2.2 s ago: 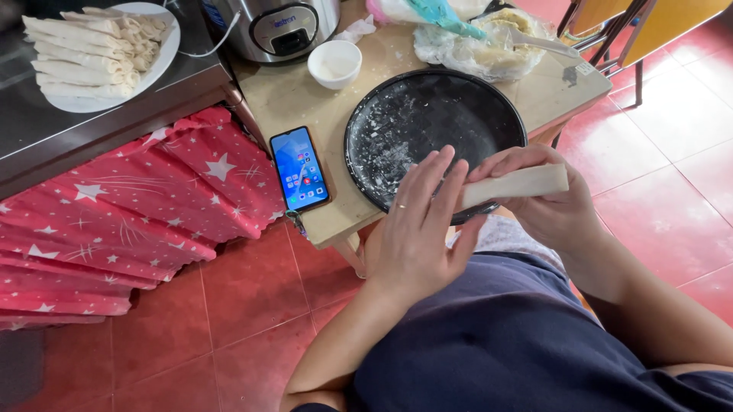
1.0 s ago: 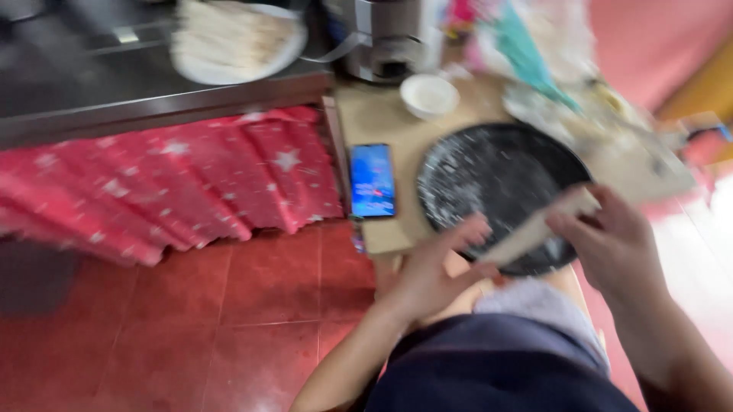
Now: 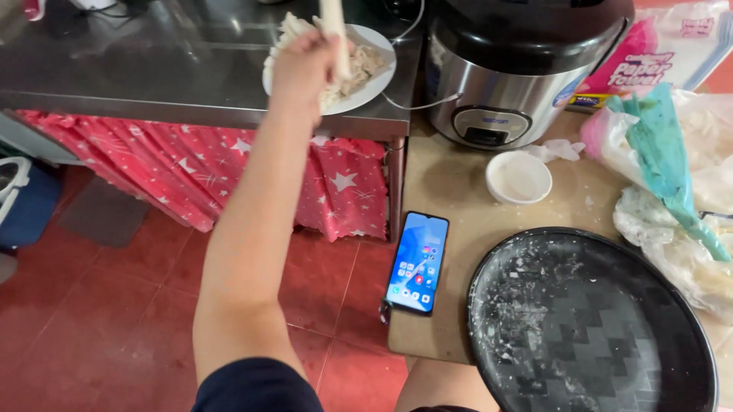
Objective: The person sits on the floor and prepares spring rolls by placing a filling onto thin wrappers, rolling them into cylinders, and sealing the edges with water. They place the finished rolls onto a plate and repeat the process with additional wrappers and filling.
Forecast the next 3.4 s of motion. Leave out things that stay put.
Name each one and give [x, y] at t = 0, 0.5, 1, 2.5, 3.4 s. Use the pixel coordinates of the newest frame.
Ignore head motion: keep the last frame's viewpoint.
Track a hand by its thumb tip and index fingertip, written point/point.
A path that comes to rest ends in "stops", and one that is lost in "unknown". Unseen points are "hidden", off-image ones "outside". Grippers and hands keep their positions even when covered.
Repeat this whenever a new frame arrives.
teal piping bag: [667, 160] [667, 160] [667, 160] [667, 168] [697, 171]
translucent white and pink plastic bag: [693, 137] [693, 137] [693, 137] [722, 155] [731, 150]

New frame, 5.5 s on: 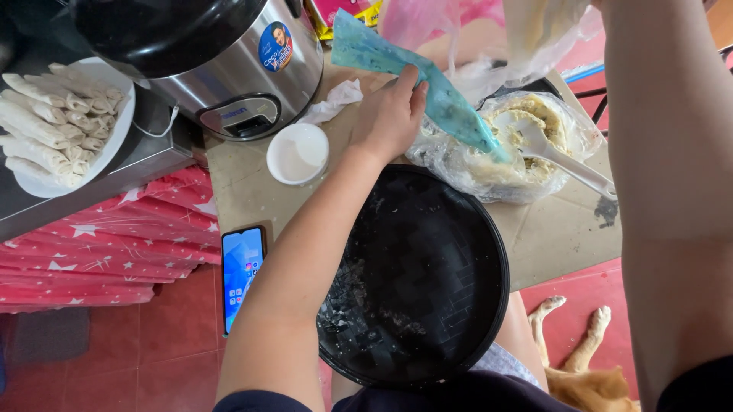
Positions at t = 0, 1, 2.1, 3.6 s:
stack of round white wrappers: hidden [595, 16] [510, 157] [390, 251]
teal piping bag: [424, 86] [415, 83] [402, 128] [402, 128]
translucent white and pink plastic bag: hidden [473, 32] [416, 100] [416, 100]
left hand: [424, 87]/[417, 84] [412, 86]/[412, 80] [413, 229]/[386, 143] [367, 366]/[360, 368]

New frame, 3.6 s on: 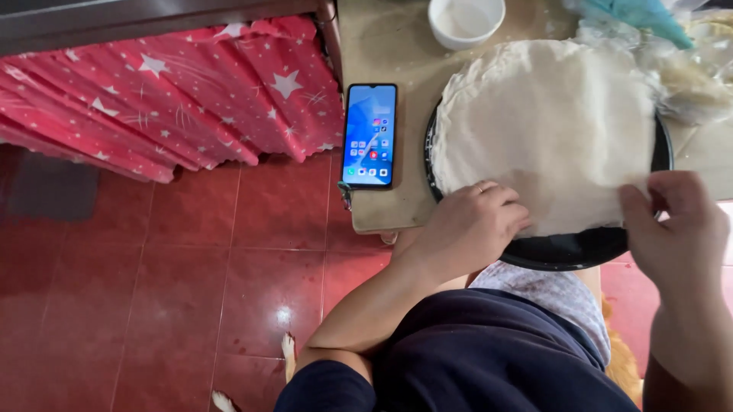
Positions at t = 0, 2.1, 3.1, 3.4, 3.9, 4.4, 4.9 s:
single thin white wrapper: hidden outside [588, 140] [558, 180] [578, 69] [541, 161] [552, 145]
left hand: [527, 223]/[511, 228] outside [485, 176]/[515, 166] [464, 172]/[477, 167] [467, 136]/[491, 128] [465, 174]/[464, 169] [480, 147]/[476, 116]
right hand: [630, 192]/[644, 192] [557, 179]/[559, 119] unknown

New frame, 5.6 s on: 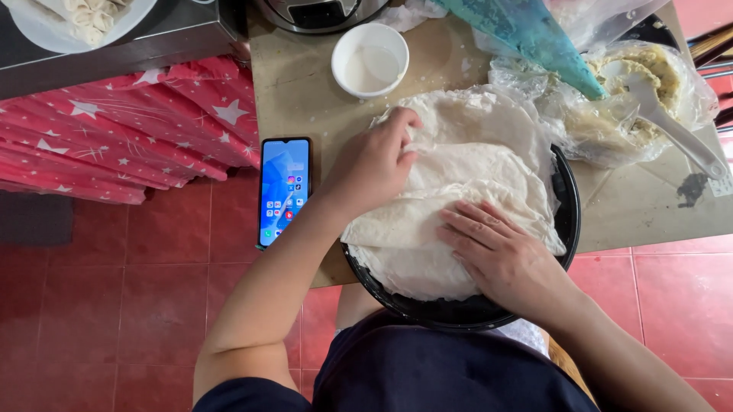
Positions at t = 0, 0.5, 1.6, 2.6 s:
stack of round white wrappers: [456, 185] [456, 185] [456, 185] [436, 193]
single thin white wrapper: [458, 200] [459, 202] [453, 190] [277, 202]
left hand: [410, 158]/[414, 133] [447, 152]/[433, 154] [428, 254]/[446, 209] [220, 186]/[248, 151]
right hand: [458, 251]/[438, 232] [448, 252]/[429, 236] [504, 233]/[492, 227] [480, 212]/[492, 172]

